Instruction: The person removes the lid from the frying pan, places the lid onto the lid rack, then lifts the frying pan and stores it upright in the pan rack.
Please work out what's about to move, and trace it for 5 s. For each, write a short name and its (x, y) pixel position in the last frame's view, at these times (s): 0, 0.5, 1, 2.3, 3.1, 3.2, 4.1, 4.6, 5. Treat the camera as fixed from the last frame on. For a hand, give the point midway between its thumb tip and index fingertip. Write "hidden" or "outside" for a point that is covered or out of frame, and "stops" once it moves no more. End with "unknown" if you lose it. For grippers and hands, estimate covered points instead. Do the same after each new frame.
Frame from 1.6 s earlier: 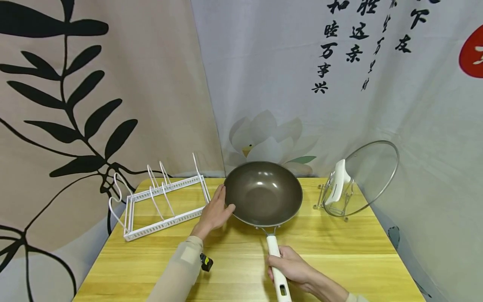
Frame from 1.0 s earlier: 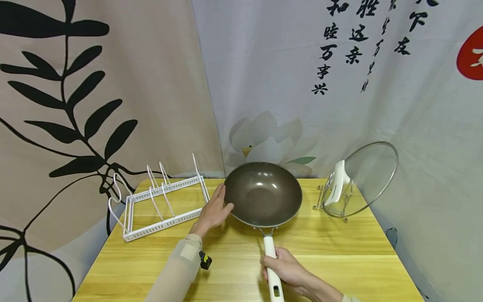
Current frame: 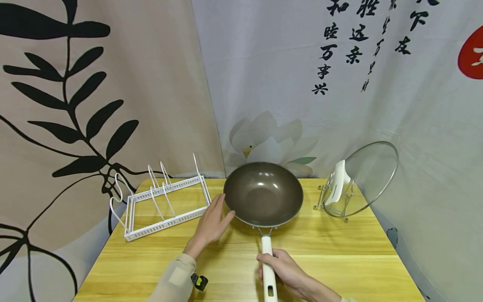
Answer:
left hand: (224, 201) (230, 209) (240, 227) (264, 268) (274, 271) stops
right hand: (253, 257) (256, 250) (260, 242) (257, 238) (255, 238) stops

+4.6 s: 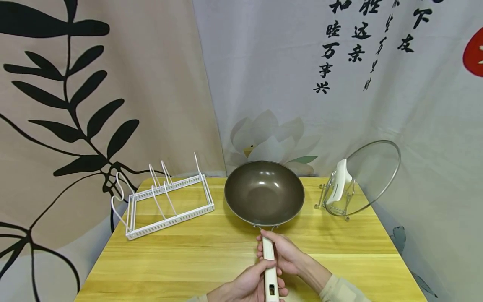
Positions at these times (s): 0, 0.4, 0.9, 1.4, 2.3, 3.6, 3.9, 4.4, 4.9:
white frying pan with dark interior: (264, 198) (264, 198) (265, 197) (264, 198) (265, 198) (262, 185) (261, 182) (258, 173) (254, 166)
right hand: (254, 235) (253, 235) (254, 235) (253, 237) (253, 239) (252, 236) (251, 234) (248, 229) (243, 226)

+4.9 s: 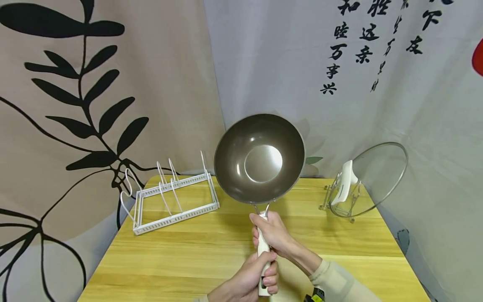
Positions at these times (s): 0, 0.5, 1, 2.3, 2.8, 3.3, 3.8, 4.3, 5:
white frying pan with dark interior: (260, 164) (256, 157) (251, 153) (231, 143) (224, 141) (216, 141) (209, 142) (202, 144) (195, 147)
left hand: (273, 258) (269, 252) (264, 247) (243, 239) (238, 236) (230, 233) (223, 232) (215, 232) (203, 233)
right hand: (248, 224) (245, 218) (242, 213) (225, 205) (219, 203) (213, 202) (207, 203) (201, 204) (193, 207)

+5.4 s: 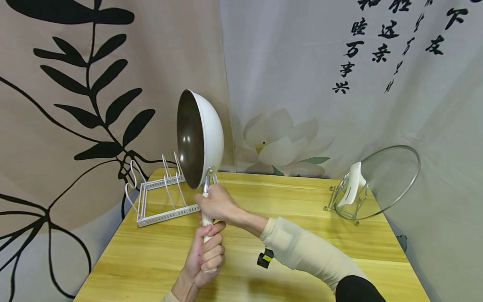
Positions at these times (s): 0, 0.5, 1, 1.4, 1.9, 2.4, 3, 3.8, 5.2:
white frying pan with dark interior: (200, 145) (199, 146) (197, 150) (196, 152) (195, 156) (194, 161) (194, 164) (195, 167) (195, 171)
left hand: (205, 231) (203, 231) (201, 234) (199, 236) (196, 239) (195, 242) (193, 244) stops
right hand: (196, 204) (194, 205) (192, 208) (191, 210) (190, 213) (188, 215) (188, 216) (187, 218) (187, 221)

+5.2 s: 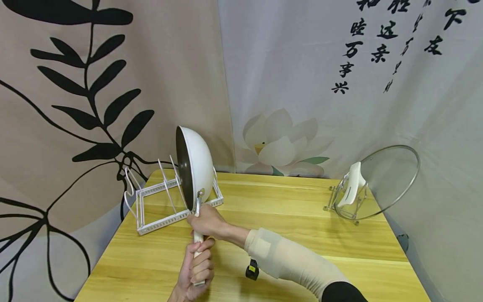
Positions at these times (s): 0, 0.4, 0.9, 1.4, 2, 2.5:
left hand: (194, 248) (194, 249) (194, 250) (199, 247) (205, 240) (198, 232)

